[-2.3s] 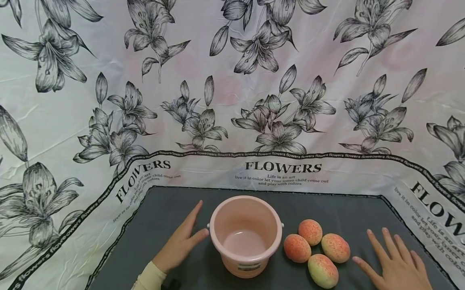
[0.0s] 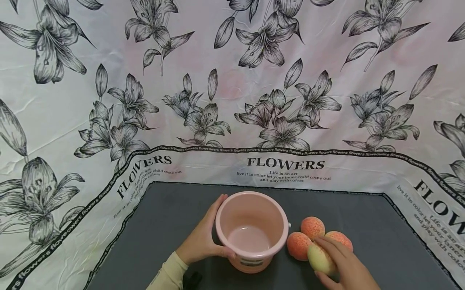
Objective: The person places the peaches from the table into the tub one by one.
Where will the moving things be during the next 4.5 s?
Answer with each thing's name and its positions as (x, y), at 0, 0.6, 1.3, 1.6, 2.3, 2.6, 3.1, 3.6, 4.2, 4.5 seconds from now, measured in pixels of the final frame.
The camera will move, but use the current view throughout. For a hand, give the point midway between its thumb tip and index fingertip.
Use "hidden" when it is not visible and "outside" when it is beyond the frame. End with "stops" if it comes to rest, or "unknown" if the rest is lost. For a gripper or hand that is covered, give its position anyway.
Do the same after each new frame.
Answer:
yellow-green peach: (322, 258) (272, 216) (249, 224) (244, 238) (251, 248) stops
red and yellow speckled peach: (339, 242) (339, 242) (339, 242) (339, 242) (339, 242) (339, 242) (339, 242) (338, 247) (338, 244) (328, 229)
right hand: (315, 253) (269, 212) (245, 221) (243, 222) (267, 214) (304, 218) (340, 234) (334, 238) (334, 235) (323, 221)

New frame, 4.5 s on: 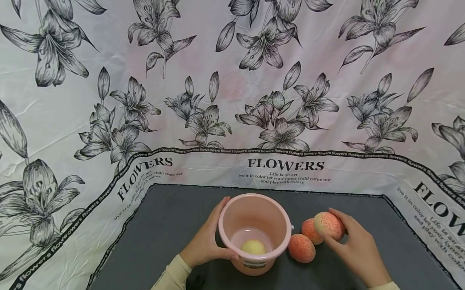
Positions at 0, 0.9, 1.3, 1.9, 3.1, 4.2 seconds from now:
red and yellow speckled peach: (329, 226) (253, 215) (246, 218) (240, 233) stops
right hand: (324, 219) (249, 212) (242, 215) (244, 211) (312, 208) (312, 221)

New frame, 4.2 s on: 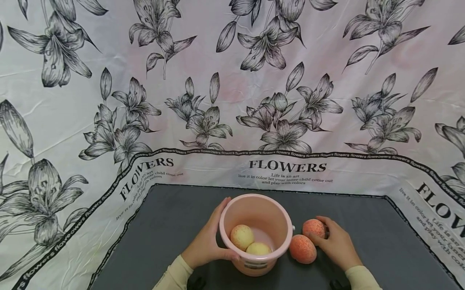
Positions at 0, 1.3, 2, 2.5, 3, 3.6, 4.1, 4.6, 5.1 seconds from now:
orange-red speckled peach: (314, 230) (280, 208) (263, 229) stops
red peach: (303, 249) (303, 249) (303, 249) (303, 249) (303, 249) (303, 249) (302, 247) (303, 246) (312, 216)
right hand: (313, 222) (279, 202) (275, 206) (279, 206) (299, 215) (305, 238) (299, 242) (301, 241) (310, 211)

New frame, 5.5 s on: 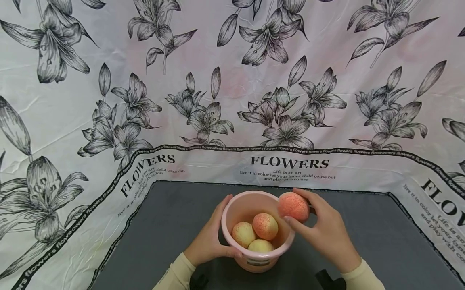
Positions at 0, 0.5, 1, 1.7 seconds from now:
red peach: (293, 207) (253, 223) (248, 239) (248, 239)
right hand: (290, 202) (254, 215) (257, 216) (265, 213)

